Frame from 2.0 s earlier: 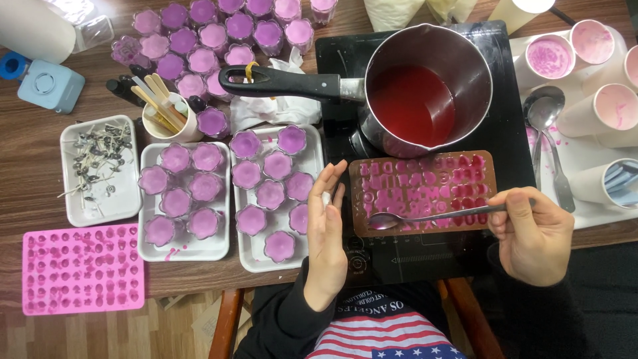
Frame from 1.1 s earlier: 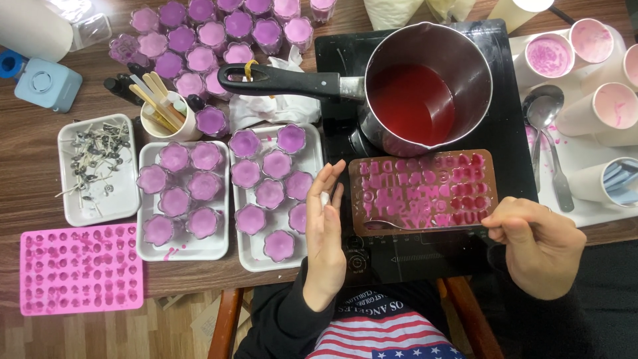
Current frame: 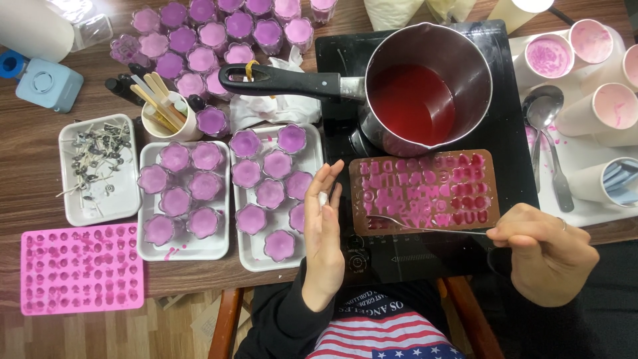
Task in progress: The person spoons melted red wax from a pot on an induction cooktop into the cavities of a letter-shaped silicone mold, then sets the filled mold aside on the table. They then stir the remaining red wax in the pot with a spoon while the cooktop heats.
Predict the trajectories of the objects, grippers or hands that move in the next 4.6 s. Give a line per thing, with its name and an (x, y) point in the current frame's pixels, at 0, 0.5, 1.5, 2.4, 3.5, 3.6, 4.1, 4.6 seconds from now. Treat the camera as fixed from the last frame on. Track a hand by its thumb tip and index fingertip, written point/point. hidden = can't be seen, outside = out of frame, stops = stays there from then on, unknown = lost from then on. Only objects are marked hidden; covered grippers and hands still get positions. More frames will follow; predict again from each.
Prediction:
long metal spoon: (451, 231) (523, 169) (461, 132) (488, 139) (473, 212) (473, 212) (475, 212) (480, 213)
left hand: (327, 204)/(326, 165) (328, 202)/(329, 164) (326, 206)/(331, 167) (331, 206)/(335, 168) stops
right hand: (519, 239)/(505, 228) (634, 176)/(587, 190) (521, 125)/(501, 128) (583, 153)/(558, 163) (546, 196)/(518, 209) (547, 197)/(519, 209) (550, 196)/(522, 207) (553, 198)/(526, 208)

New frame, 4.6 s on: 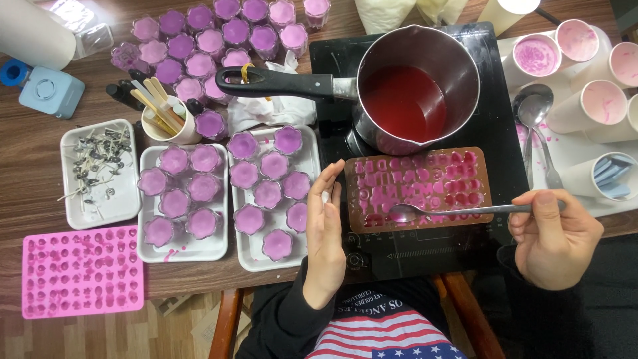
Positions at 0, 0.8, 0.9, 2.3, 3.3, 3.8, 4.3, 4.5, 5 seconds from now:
long metal spoon: (476, 210) (479, 217) (478, 217) (512, 135) (480, 117) (482, 147) (469, 207) stops
left hand: (329, 202)/(333, 165) (327, 202)/(332, 165) (327, 202)/(332, 165) (328, 201)/(333, 164) (318, 205)/(330, 167) (323, 204)/(333, 166) (338, 201)/(345, 165) (341, 201)/(348, 165) (344, 201)/(351, 164)
right hand: (546, 194)/(521, 204) (552, 200)/(527, 210) (550, 201)/(526, 211) (626, 159)/(578, 164) (575, 104)/(540, 123) (575, 137)/(545, 152) (541, 187)/(517, 198) (536, 188)/(514, 200) (536, 191)/(512, 202)

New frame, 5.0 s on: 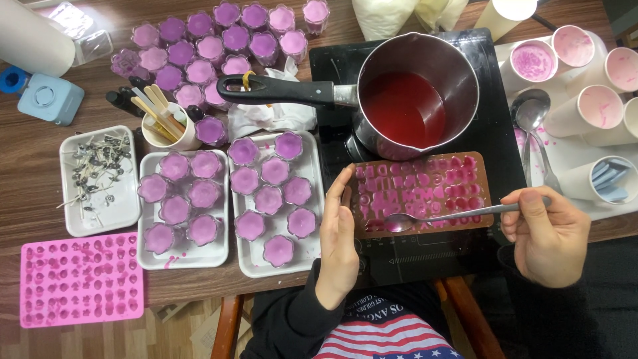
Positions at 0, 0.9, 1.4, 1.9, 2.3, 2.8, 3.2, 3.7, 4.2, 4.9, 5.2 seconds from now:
long metal spoon: (465, 213) (470, 217) (519, 169) (468, 115) (462, 113) (437, 109) (431, 107) stops
left hand: (342, 206)/(349, 168) (340, 205)/(347, 167) (333, 207)/(340, 168) (337, 205)/(341, 168) (337, 204)/(342, 169) (343, 206)/(338, 171) (339, 214)/(334, 179) (334, 219)/(334, 184) (339, 215)/(333, 180) (347, 197)/(338, 175) (343, 199)/(332, 173)
right hand: (530, 194)/(508, 205) (534, 198)/(513, 207) (637, 161)/(600, 178) (532, 118)/(519, 120) (513, 118)/(500, 115) (498, 131)/(498, 114) (536, 160)/(535, 145) (505, 186)/(500, 171) (501, 192)/(498, 173) (493, 197)/(487, 183) (493, 200)/(485, 185)

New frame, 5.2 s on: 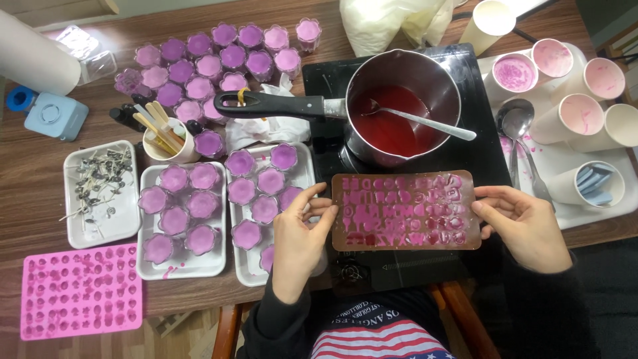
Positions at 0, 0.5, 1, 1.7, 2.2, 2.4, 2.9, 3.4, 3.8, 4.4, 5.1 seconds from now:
brown silicone letter mold: (405, 210) (378, 223) (309, 244) (225, 280) (185, 297) (164, 297) (121, 293) (60, 273) (34, 242) (49, 206) (69, 198)
left hand: (334, 208)/(324, 184) (304, 223)/(292, 196) (227, 256)/(211, 226) (139, 321)/(114, 297) (95, 347)/(68, 329) (70, 350)/(44, 333) (24, 351)/outside outside outside (7, 269)/outside (39, 252)/(20, 247)
right hand: (478, 208)/(471, 194) (459, 215)/(451, 200) (393, 219)/(387, 203) (309, 232)/(304, 216) (267, 241)/(264, 224) (250, 241)/(246, 227) (201, 237)/(201, 224) (114, 209)/(118, 200) (62, 174)/(69, 170) (51, 138)/(50, 136) (59, 139)/(58, 137)

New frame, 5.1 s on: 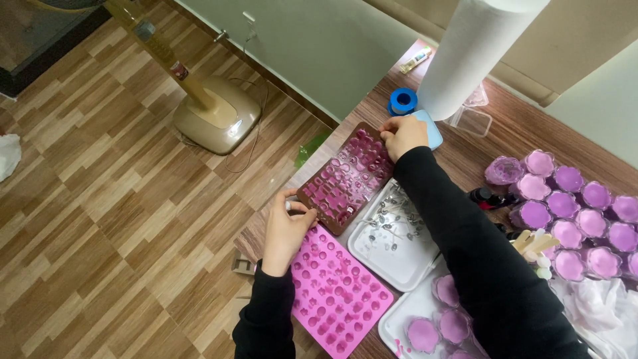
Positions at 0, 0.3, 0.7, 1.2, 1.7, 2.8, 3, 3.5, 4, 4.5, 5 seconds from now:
brown silicone letter mold: (348, 178) (344, 181) (345, 180) (393, 170) stops
left hand: (314, 211)/(299, 190) (315, 214)/(299, 193) (307, 207)/(299, 190) (353, 213)/(348, 193) outside/(598, 353) outside outside outside outside outside outside
right hand: (382, 133)/(382, 130) (378, 134)/(375, 130) (383, 139)/(375, 130) (413, 133)/(404, 129) outside/(631, 297) outside outside outside outside outside outside

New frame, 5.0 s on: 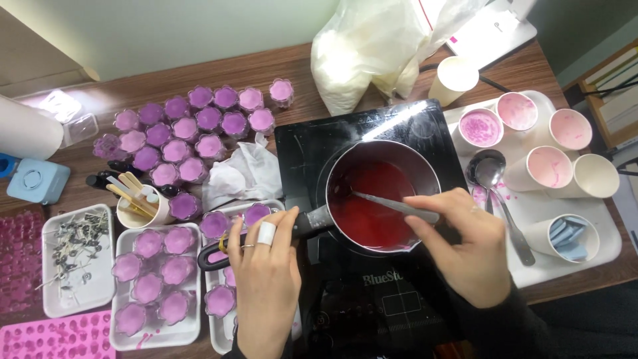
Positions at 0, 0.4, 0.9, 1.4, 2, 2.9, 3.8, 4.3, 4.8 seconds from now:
long metal spoon: (384, 201) (409, 203) (395, 204) (395, 204) (395, 204) (395, 204) (395, 204) (401, 207) (384, 216)
left hand: (293, 246)/(292, 209) (344, 269)/(337, 242) (428, 314)/(431, 284) (453, 327)/(455, 294) (405, 306)/(404, 272) (349, 311)/(349, 277) (324, 304)/(323, 272) (319, 295)/(314, 262) (303, 258)/(291, 231)
right hand: (414, 219)/(416, 198) (450, 214)/(446, 193) (504, 271)/(494, 278) (491, 273)/(486, 295) (488, 290)/(489, 316) (378, 355)/(364, 335) (465, 242)/(476, 207) (459, 220)/(465, 199) (413, 229)/(414, 206)

